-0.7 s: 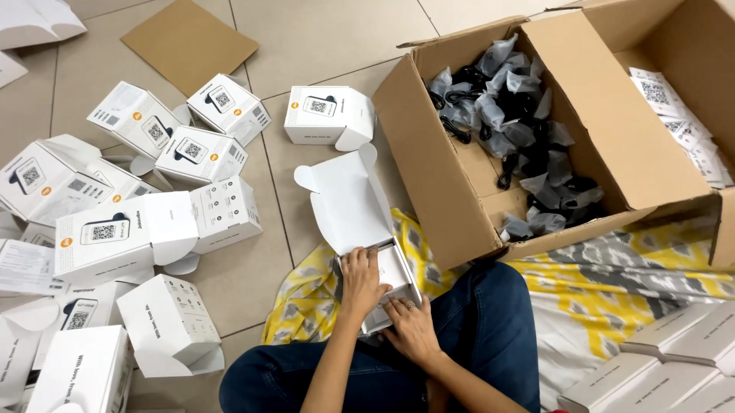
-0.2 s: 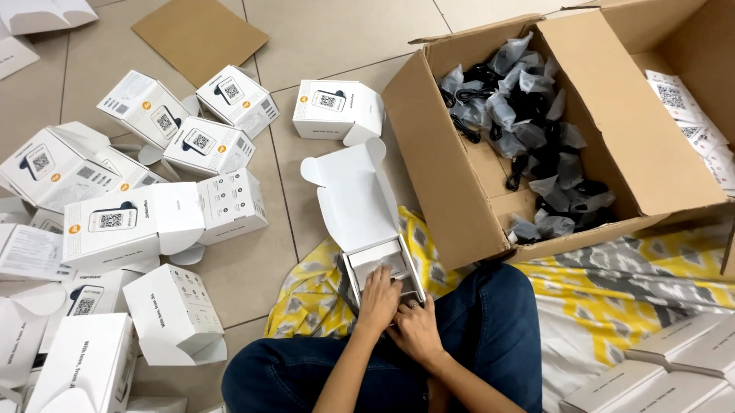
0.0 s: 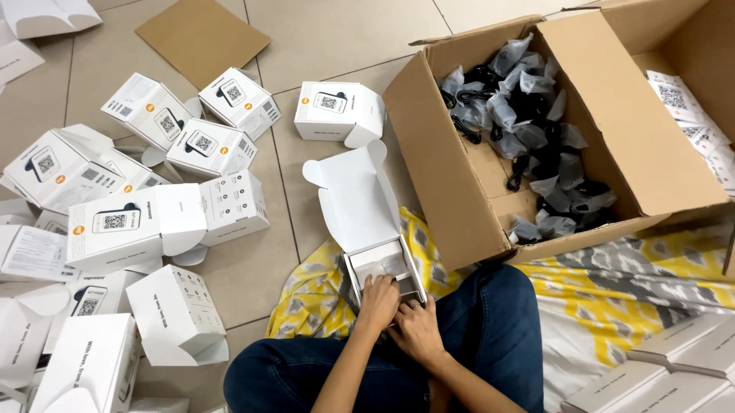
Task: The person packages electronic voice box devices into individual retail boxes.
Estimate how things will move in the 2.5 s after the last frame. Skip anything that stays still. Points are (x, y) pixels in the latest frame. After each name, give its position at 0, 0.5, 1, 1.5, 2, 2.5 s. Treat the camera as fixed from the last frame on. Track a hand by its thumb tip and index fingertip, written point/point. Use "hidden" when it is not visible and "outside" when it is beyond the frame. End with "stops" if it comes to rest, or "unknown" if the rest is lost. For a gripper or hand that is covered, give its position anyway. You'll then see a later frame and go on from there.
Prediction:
left hand: (396, 295)/(393, 290) (416, 287)/(398, 284) (512, 230)/(503, 216) (518, 210)/(501, 218) (509, 215)/(500, 216) (510, 213)/(503, 212)
right hand: (389, 328)/(392, 316) (390, 332)/(392, 305) (456, 341)/(441, 331) (507, 216)/(511, 202) (513, 241)/(512, 229) (505, 203)/(506, 191)

